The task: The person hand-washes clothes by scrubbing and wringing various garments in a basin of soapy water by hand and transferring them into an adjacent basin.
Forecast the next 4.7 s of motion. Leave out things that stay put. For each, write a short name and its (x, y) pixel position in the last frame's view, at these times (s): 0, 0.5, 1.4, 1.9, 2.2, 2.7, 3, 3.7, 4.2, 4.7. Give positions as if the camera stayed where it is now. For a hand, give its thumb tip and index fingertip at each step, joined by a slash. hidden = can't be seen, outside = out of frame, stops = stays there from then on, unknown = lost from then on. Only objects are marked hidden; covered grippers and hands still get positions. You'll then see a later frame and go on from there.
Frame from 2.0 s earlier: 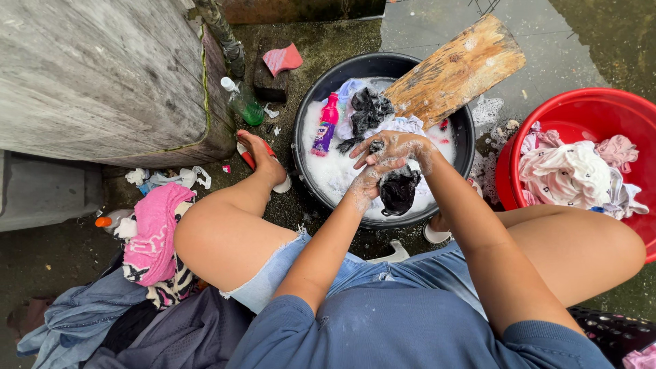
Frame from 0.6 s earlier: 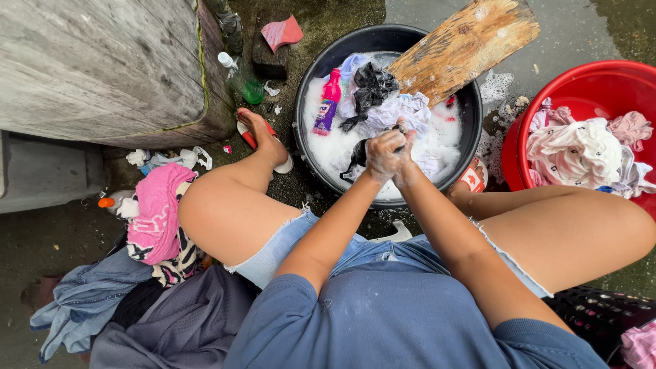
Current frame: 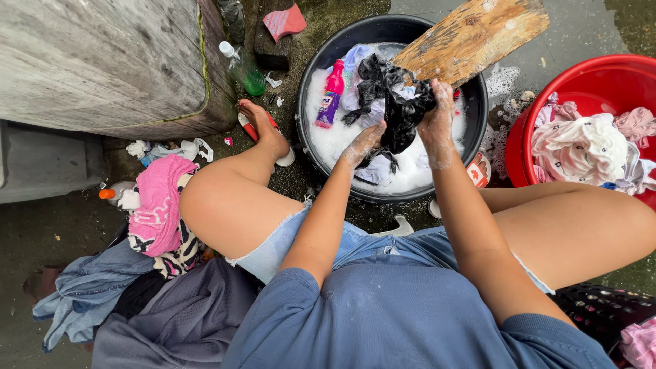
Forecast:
black garment: (402, 115) (380, 122) (381, 132) (386, 137) (385, 135) (380, 148) (386, 138) (437, 123) (622, 139) (622, 139)
left hand: (383, 121)/(388, 123) (364, 97)/(367, 97) (354, 120)/(373, 115) (398, 143)/(405, 141) (402, 145)/(392, 127) (390, 149)/(382, 136) (390, 134)/(381, 124) (437, 120)/(422, 103) (549, 136)/(558, 97) (484, 122)/(485, 92)
right hand: (438, 82)/(438, 91) (375, 150)/(381, 131) (403, 99)/(405, 91) (381, 140)/(369, 119) (364, 129)/(377, 130) (375, 138)/(380, 139) (387, 121)/(397, 124) (434, 125)/(430, 123) (568, 161)/(565, 158) (491, 123)/(490, 113)

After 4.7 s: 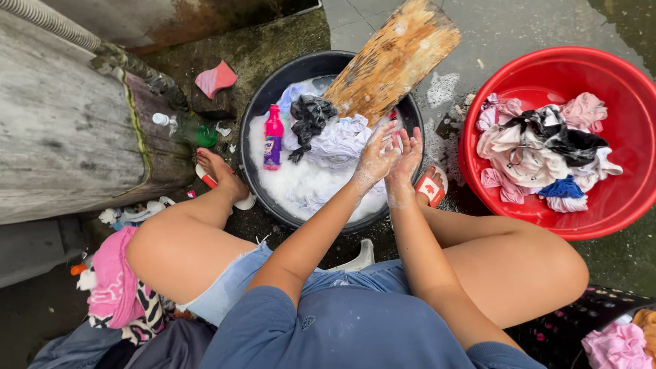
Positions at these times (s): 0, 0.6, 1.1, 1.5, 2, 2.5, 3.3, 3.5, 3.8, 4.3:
black garment with straps: (310, 118) (299, 124) (319, 189) (313, 189) (309, 207) (307, 199) (303, 206) (294, 187) (320, 202) (313, 187)
left hand: (397, 153)/(392, 125) (311, 180)/(302, 170) (323, 201)/(308, 189) (300, 168)/(310, 165) (302, 180)/(298, 174) (303, 176)/(303, 174) (286, 177)/(291, 172) (278, 179)/(301, 172) (320, 186)/(334, 183) (325, 187)/(314, 185)
right hand: (417, 143)/(416, 131) (299, 135)/(298, 106) (333, 201)/(328, 197) (306, 179)/(307, 175) (327, 180)/(312, 181) (301, 208)/(312, 186) (301, 187)/(304, 187) (283, 181)/(284, 172) (276, 178)/(291, 183) (316, 158)/(311, 176)

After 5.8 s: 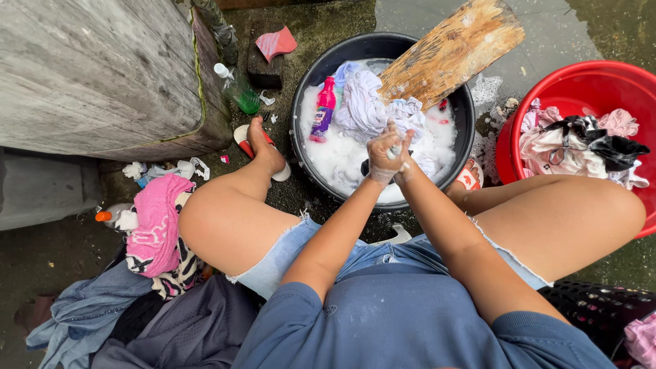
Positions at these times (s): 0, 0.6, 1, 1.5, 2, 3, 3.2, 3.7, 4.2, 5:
black garment with straps: (381, 161) (372, 156) (390, 151) (378, 151) (373, 147) (376, 153) (373, 149) (370, 150) (372, 163) (377, 127)
left hand: (396, 127)/(384, 144) (343, 99)/(342, 117) (392, 123)/(373, 131) (367, 122)/(365, 129) (346, 123)/(358, 132) (383, 150)/(376, 144) (363, 146)/(358, 140) (364, 142)/(359, 123) (375, 126)/(370, 138) (355, 122)/(367, 133)
right hand: (380, 120)/(378, 122) (373, 148)/(377, 143) (413, 116)/(393, 123) (379, 124)/(377, 127) (374, 136)/(379, 143) (392, 112)/(383, 132) (414, 99)/(402, 120) (370, 156)/(376, 137) (379, 137)/(371, 143) (391, 113)/(394, 98)

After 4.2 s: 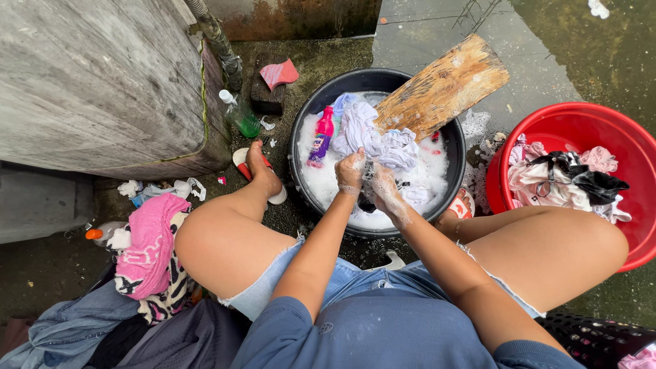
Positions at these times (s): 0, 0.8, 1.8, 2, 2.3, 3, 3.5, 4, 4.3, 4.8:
black garment with straps: (367, 187) (374, 152) (378, 185) (384, 190) (378, 187) (381, 166) (375, 154) (373, 163) (369, 159) (373, 180)
left hand: (371, 151)/(366, 162) (352, 146)/(363, 157) (362, 153)/(379, 156) (390, 175)/(390, 170) (387, 173)/(392, 169) (377, 164)/(379, 159) (367, 160)/(368, 174) (376, 161)/(390, 159) (388, 176)/(383, 166) (386, 165)/(379, 161)
right hand: (374, 162)/(367, 167) (388, 140)/(391, 126) (370, 145)/(380, 147) (369, 161)/(367, 154) (364, 143)/(363, 149) (369, 186)/(373, 152) (397, 119)/(392, 125) (366, 163)/(363, 153) (353, 157)/(365, 159) (390, 150)/(393, 161)

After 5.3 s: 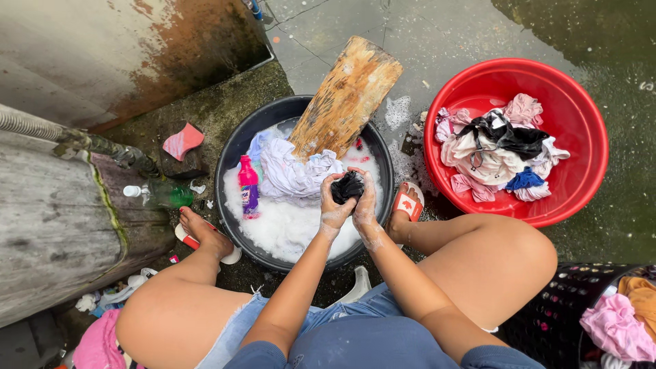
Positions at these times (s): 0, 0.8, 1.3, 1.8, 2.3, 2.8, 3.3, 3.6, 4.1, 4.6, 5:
black garment with straps: (347, 188) (463, 169) stops
white shirt with black print: (295, 238) (295, 238) (295, 238) (304, 245) (270, 282) (231, 304) (233, 333) (210, 345) (214, 318) (262, 280) (222, 307)
left hand: (354, 198)/(339, 177) (425, 168)/(421, 142) (321, 217)/(304, 209) (329, 220)/(326, 212) (300, 233)/(284, 208) (283, 227)/(271, 211) (311, 233)/(310, 223) (273, 225)/(266, 216) (315, 208)/(306, 198) (284, 191)/(285, 197) (254, 193)/(265, 197)
right hand: (367, 174)/(352, 171) (442, 154)/(453, 137) (338, 196)/(338, 178) (338, 218)/(332, 208) (306, 209)/(297, 207) (305, 230)/(307, 171) (309, 238)/(301, 209) (302, 213)/(304, 213) (299, 178)/(295, 187) (309, 190)/(305, 199) (321, 244)/(325, 231)

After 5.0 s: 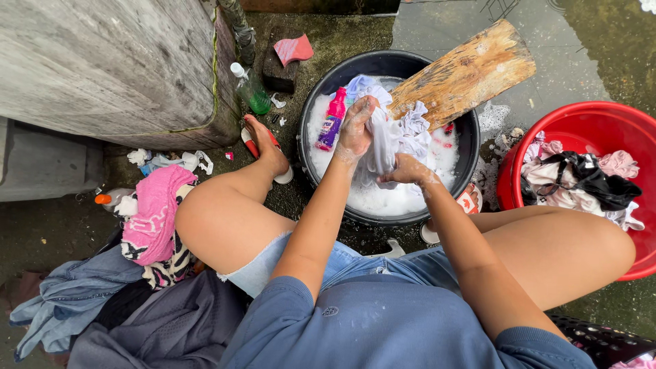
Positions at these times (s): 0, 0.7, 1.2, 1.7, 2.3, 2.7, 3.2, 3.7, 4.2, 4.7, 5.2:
white shirt with black print: (381, 146) (390, 144) (388, 157) (397, 143) (394, 158) (391, 158) (423, 136) (389, 151) (389, 159) (375, 143) (387, 147)
left hand: (369, 102)/(375, 111) (370, 112)/(381, 111) (380, 150)/(381, 136) (384, 106)/(389, 97) (378, 146)/(381, 131) (380, 117)/(382, 102) (391, 158)/(385, 128) (393, 109)/(392, 116) (395, 104)/(394, 104) (401, 120)/(403, 116) (382, 91)/(379, 104)
right hand: (384, 186)/(391, 178) (401, 157)/(402, 138) (394, 138)/(392, 127) (411, 150)/(409, 151) (414, 137)/(399, 136) (416, 155)/(402, 148) (472, 108)/(447, 103) (397, 126)/(387, 130) (381, 177)/(379, 177) (399, 119)/(383, 119) (395, 138)/(383, 144)

